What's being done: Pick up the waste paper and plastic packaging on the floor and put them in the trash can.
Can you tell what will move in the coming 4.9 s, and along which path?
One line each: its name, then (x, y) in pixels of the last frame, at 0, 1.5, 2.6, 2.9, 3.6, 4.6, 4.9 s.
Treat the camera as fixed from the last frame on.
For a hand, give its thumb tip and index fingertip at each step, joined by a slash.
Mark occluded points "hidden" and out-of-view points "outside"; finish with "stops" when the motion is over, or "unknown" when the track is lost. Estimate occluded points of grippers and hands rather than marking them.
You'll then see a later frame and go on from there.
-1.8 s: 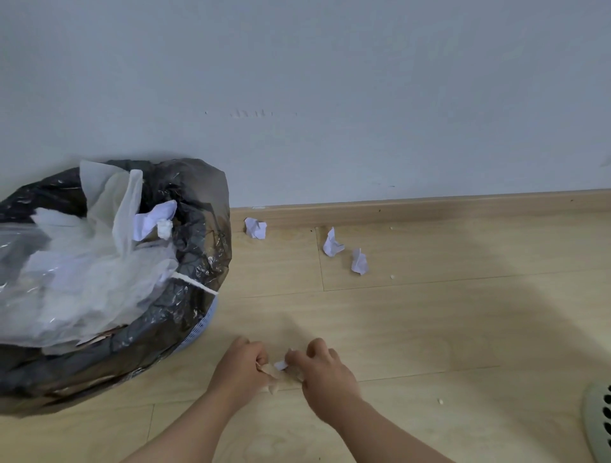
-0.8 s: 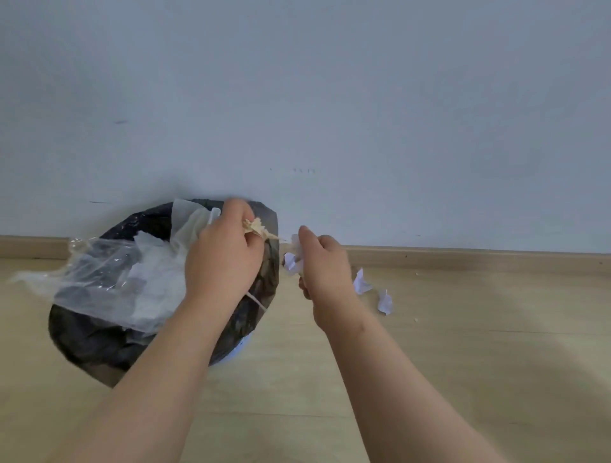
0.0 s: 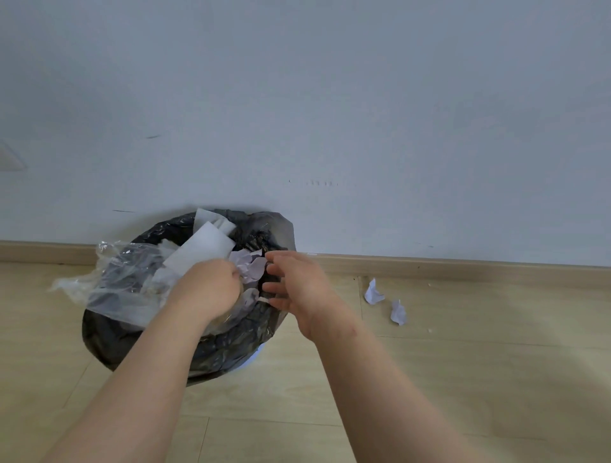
crumpled white paper ball: (306, 272) (306, 272) (322, 298) (325, 302) (335, 317) hidden hidden
crumpled white paper scrap: (373, 293) (373, 293) (378, 293) (377, 313) (365, 323) hidden hidden
crumpled white paper scrap: (398, 312) (398, 312) hidden hidden (354, 336) hidden hidden
left hand: (227, 272)/(235, 275) (343, 379)/(329, 317) (331, 308)/(318, 286) (319, 325)/(329, 322) (330, 312)/(335, 318) (223, 302)/(221, 292) (211, 318)/(229, 307)
right hand: (275, 264)/(261, 256) (396, 324)/(390, 294) (370, 318)/(360, 292) (374, 341)/(360, 310) (358, 321)/(358, 314) (234, 287)/(235, 292) (237, 291)/(240, 292)

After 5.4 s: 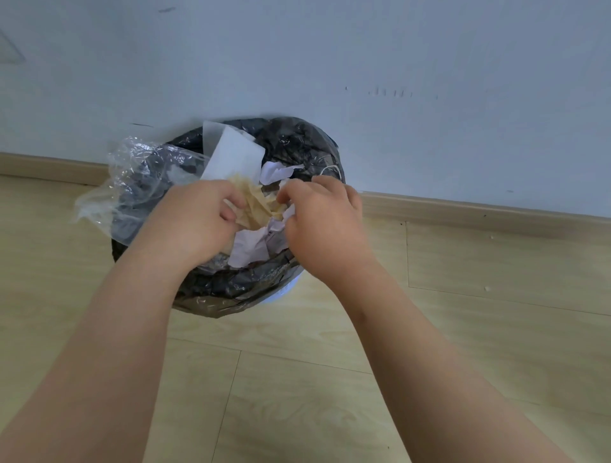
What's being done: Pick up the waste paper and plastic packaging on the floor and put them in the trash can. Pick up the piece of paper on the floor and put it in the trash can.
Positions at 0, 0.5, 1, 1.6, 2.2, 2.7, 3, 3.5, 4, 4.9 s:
left hand: (233, 217)/(249, 203) (242, 244)/(259, 231) (246, 220)/(254, 215) (424, 270)/(436, 261) (448, 327)/(455, 317) unknown
right hand: (295, 211)/(281, 195) (270, 229)/(270, 242) (270, 213)/(275, 217) (469, 287)/(458, 281) (537, 351)/(516, 345) unknown

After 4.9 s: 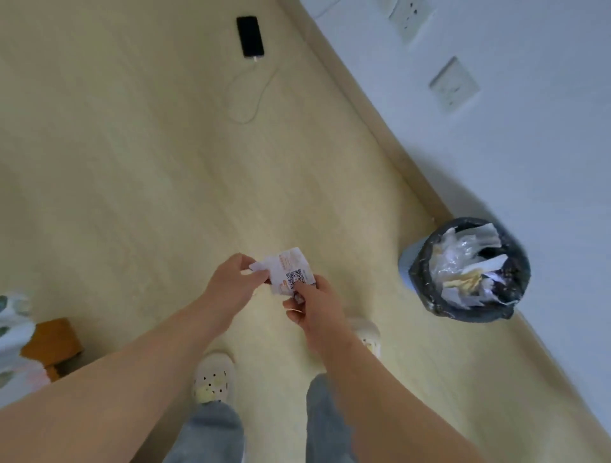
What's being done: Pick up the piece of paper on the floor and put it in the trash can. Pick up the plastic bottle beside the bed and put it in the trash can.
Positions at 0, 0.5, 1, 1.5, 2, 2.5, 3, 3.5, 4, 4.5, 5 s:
printed paper with QR code: (285, 271) (479, 273) (507, 282) hidden hidden hidden hidden hidden hidden hidden hidden
left hand: (266, 270)/(261, 270) (460, 260)/(462, 252) (472, 265)/(463, 268) (510, 113)/(525, 109) unknown
right hand: (297, 290)/(291, 284) (498, 290)/(504, 284) (517, 290)/(508, 295) (559, 147)/(564, 135) unknown

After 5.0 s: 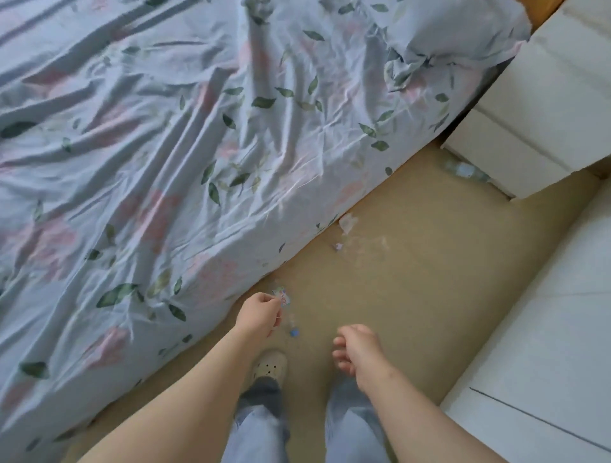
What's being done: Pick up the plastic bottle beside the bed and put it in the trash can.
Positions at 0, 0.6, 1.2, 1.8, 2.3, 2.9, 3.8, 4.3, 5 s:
clear bottle with blue cap and red-lettered label: (284, 305) (284, 305) (280, 303) (318, 249) (361, 217) (505, 138) (487, 111) (444, 154) (430, 174)
clear bottle with pale blue label: (466, 171) (466, 171) (466, 171) (466, 171) (466, 171) (466, 171) (466, 171) (466, 171) (450, 177)
left hand: (274, 306)/(281, 306) (297, 326)/(296, 331) (294, 330)/(288, 337) (310, 278)/(312, 279) (356, 252)/(356, 255) (507, 157)/(503, 161) (492, 119)/(495, 125) (448, 163)/(453, 169) (437, 188)/(432, 195)
right hand: (341, 333)/(338, 333) (335, 323)/(332, 324) (336, 321)/(333, 322) (368, 302)/(366, 302) (445, 294)/(442, 294) (571, 218)/(573, 218) (554, 120)/(552, 120) (478, 160)/(475, 161) (455, 184)/(459, 172)

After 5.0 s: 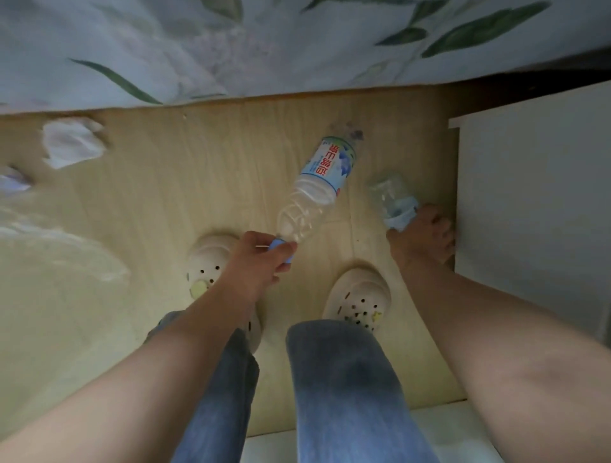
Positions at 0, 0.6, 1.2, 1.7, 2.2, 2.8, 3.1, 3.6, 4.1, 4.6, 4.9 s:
clear bottle with blue cap and red-lettered label: (319, 186) (325, 197) hidden hidden hidden hidden hidden hidden hidden hidden hidden
clear bottle with pale blue label: (399, 208) (381, 241) hidden hidden hidden hidden hidden hidden hidden hidden hidden
left hand: (296, 239)/(282, 237) (289, 274)/(279, 289) unknown
right hand: (390, 231)/(424, 212) (368, 202)/(376, 218) unknown

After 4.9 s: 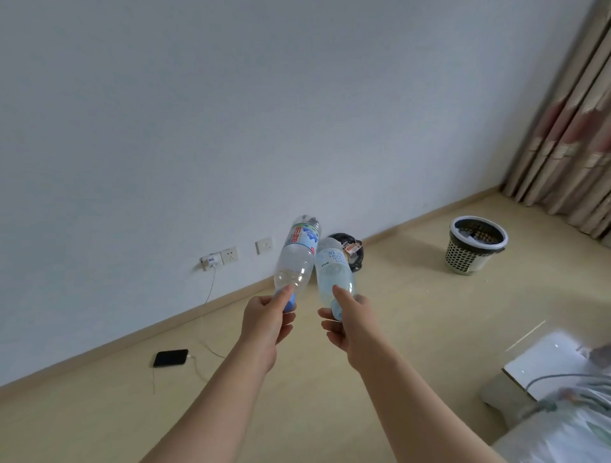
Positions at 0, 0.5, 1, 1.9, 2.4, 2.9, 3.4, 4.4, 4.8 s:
clear bottle with blue cap and red-lettered label: (297, 259) (352, 202) (387, 181) (477, 164) (488, 162) (491, 201) (478, 217) stops
clear bottle with pale blue label: (334, 275) (390, 205) (409, 180) (503, 156) (510, 160) (510, 200) (497, 222) (494, 208) (494, 208)
left hand: (289, 284)/(287, 296) (344, 212)/(344, 221) (380, 184)/(377, 193) (473, 164)/(467, 175) (486, 166)/(481, 168) (489, 205)/(485, 206) (477, 223)/(475, 223) (472, 204)/(474, 202) (470, 140)/(471, 139)
right hand: (332, 288)/(333, 296) (386, 223)/(394, 228) (404, 192)/(408, 199) (501, 168)/(499, 172) (510, 165)/(508, 173) (514, 204)/(517, 206) (500, 224)/(502, 227) (488, 206)/(485, 205) (487, 146)/(487, 144)

